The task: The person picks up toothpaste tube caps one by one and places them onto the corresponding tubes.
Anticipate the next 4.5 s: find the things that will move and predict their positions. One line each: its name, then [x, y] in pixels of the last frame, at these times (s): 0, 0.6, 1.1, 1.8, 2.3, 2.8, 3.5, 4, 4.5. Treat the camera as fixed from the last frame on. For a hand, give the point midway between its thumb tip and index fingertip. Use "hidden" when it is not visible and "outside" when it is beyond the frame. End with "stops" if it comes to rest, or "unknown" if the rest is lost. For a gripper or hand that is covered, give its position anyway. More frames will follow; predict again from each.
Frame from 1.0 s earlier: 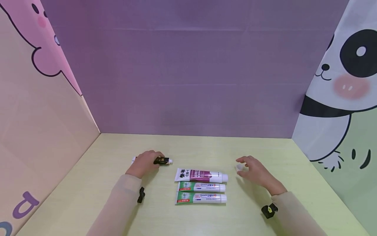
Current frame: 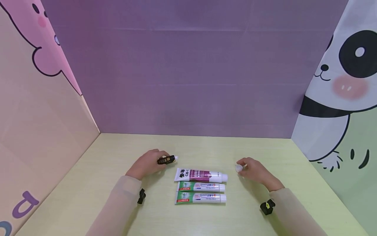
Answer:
black toothpaste tube: [158, 162] [161, 162] [167, 164] [174, 169] [180, 172] [185, 174] [189, 176] stops
small white toothpaste cap: [239, 168] [239, 169] [240, 170] [234, 173] [229, 175] [224, 176] [214, 177] stops
left hand: [163, 160] [166, 161] [172, 164] [180, 169] [184, 171] [190, 173] [194, 177] stops
right hand: [232, 168] [233, 169] [233, 171] [228, 174] [223, 174] [217, 176] [209, 177] stops

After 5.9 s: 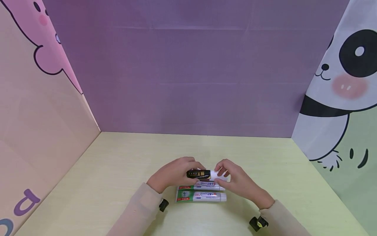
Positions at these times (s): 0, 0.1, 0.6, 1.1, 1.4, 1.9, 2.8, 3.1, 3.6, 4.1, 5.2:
black toothpaste tube: [190, 174] [190, 174] [189, 173] [189, 173] [189, 173] [190, 173] [190, 172] [190, 173] [190, 171] [191, 171] [200, 167]
small white toothpaste cap: [214, 175] [214, 175] [212, 173] [213, 174] [213, 174] [213, 173] [213, 173] [213, 173] [213, 171] [215, 171] [223, 167]
left hand: [195, 174] [195, 174] [194, 174] [194, 173] [195, 173] [195, 173] [195, 173] [195, 173] [195, 172] [195, 172] [183, 166]
right hand: [210, 174] [209, 174] [207, 172] [210, 173] [210, 172] [206, 172] [206, 173] [206, 173] [206, 171] [207, 172] [214, 167]

